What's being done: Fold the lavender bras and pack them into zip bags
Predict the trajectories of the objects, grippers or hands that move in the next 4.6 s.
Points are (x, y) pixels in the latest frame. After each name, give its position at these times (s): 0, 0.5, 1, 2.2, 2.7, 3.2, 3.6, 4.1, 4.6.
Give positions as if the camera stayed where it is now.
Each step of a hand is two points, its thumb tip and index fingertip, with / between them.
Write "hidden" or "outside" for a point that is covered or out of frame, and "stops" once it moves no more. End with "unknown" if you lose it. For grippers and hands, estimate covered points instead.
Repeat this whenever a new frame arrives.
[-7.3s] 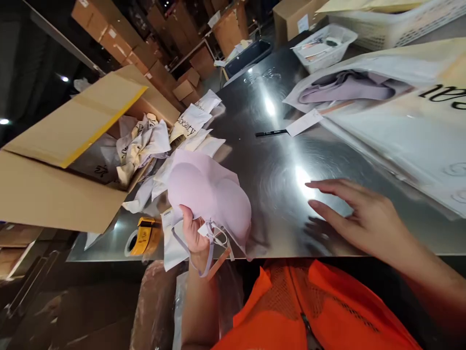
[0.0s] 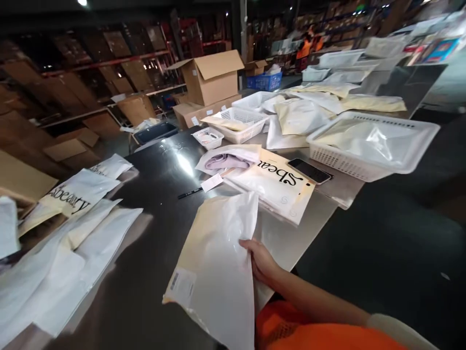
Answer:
frosted white and cream zip bag: (87, 267) (87, 267) (87, 267) (184, 308) (176, 316) (195, 278) (210, 263) (221, 262) (219, 263)
lavender bra: hidden hidden hidden (189, 310) (187, 309) (209, 273) (216, 264) (219, 264) (210, 268)

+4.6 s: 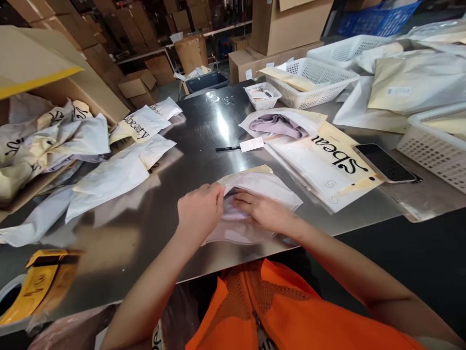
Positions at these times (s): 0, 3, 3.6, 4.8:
frosted white and cream zip bag: (251, 199) (213, 201) stops
lavender bra: (234, 209) (211, 120) (201, 183) (230, 180)
left hand: (220, 189)/(214, 198) (207, 217)/(197, 199) (165, 182)/(153, 165) (173, 200)/(186, 203)
right hand: (240, 217)/(230, 205) (217, 105)/(235, 116) (198, 144)/(221, 161) (244, 165)/(253, 161)

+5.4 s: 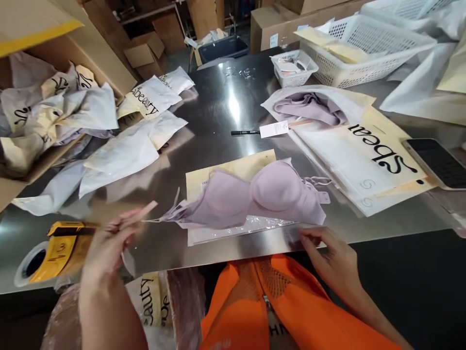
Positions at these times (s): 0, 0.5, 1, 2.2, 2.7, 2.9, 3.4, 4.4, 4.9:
lavender bra: (249, 197) (251, 197) (250, 200) (253, 214) (254, 215) (254, 216) (246, 216) (231, 219) (242, 214)
left hand: (158, 223)/(155, 211) (220, 188)/(216, 195) (229, 187)/(227, 192) (229, 229)/(229, 218) (223, 217)/(224, 218) (226, 218)/(226, 217) (231, 214)/(229, 221) unknown
right hand: (306, 235)/(302, 234) (245, 203)/(248, 206) unknown

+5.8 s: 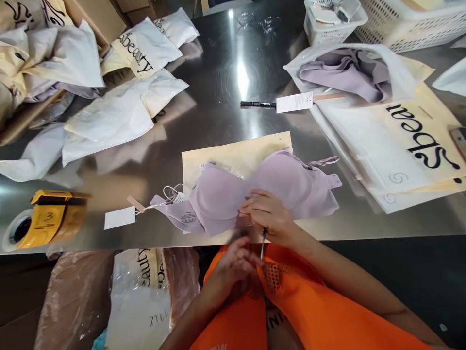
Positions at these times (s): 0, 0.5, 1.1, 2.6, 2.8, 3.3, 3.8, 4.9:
lavender bra: (248, 194) (251, 197) (250, 208) (251, 214) (250, 214) (251, 217) (255, 217) (255, 223)
small metal thread snips: (264, 241) (265, 242) (287, 224) (291, 218) (291, 219) (289, 226) (288, 227) (285, 231)
left hand: (250, 260)/(252, 239) (226, 222)/(235, 219) (231, 219)/(240, 209) (234, 225)/(238, 215) (231, 225)/(237, 216) (233, 226)/(236, 213) (233, 226)/(235, 213) (229, 230)/(243, 219)
right hand: (246, 217)/(247, 226) (247, 218)/(248, 227) (281, 230)/(271, 206) (288, 224)/(285, 211) (288, 226)/(283, 214) (289, 234)/(283, 218) (287, 239)/(282, 218) (283, 240)/(281, 225)

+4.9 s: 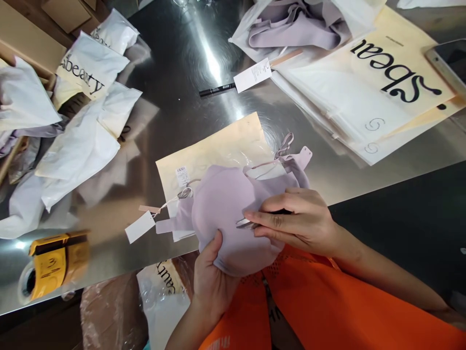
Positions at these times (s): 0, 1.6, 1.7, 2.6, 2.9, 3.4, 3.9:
lavender bra: (242, 214) (239, 209) (235, 207) (230, 206) stops
small metal thread snips: (255, 220) (255, 209) (258, 203) (224, 198) (224, 199) (221, 197) (265, 165)
left hand: (215, 229)/(227, 214) (208, 216)/(212, 228) unknown
right hand: (256, 229)/(248, 215) (256, 203)/(244, 202) (253, 200)/(244, 201) (221, 201)/(219, 201) (225, 195)/(221, 200) (227, 192)/(218, 196) (250, 172)/(247, 162)

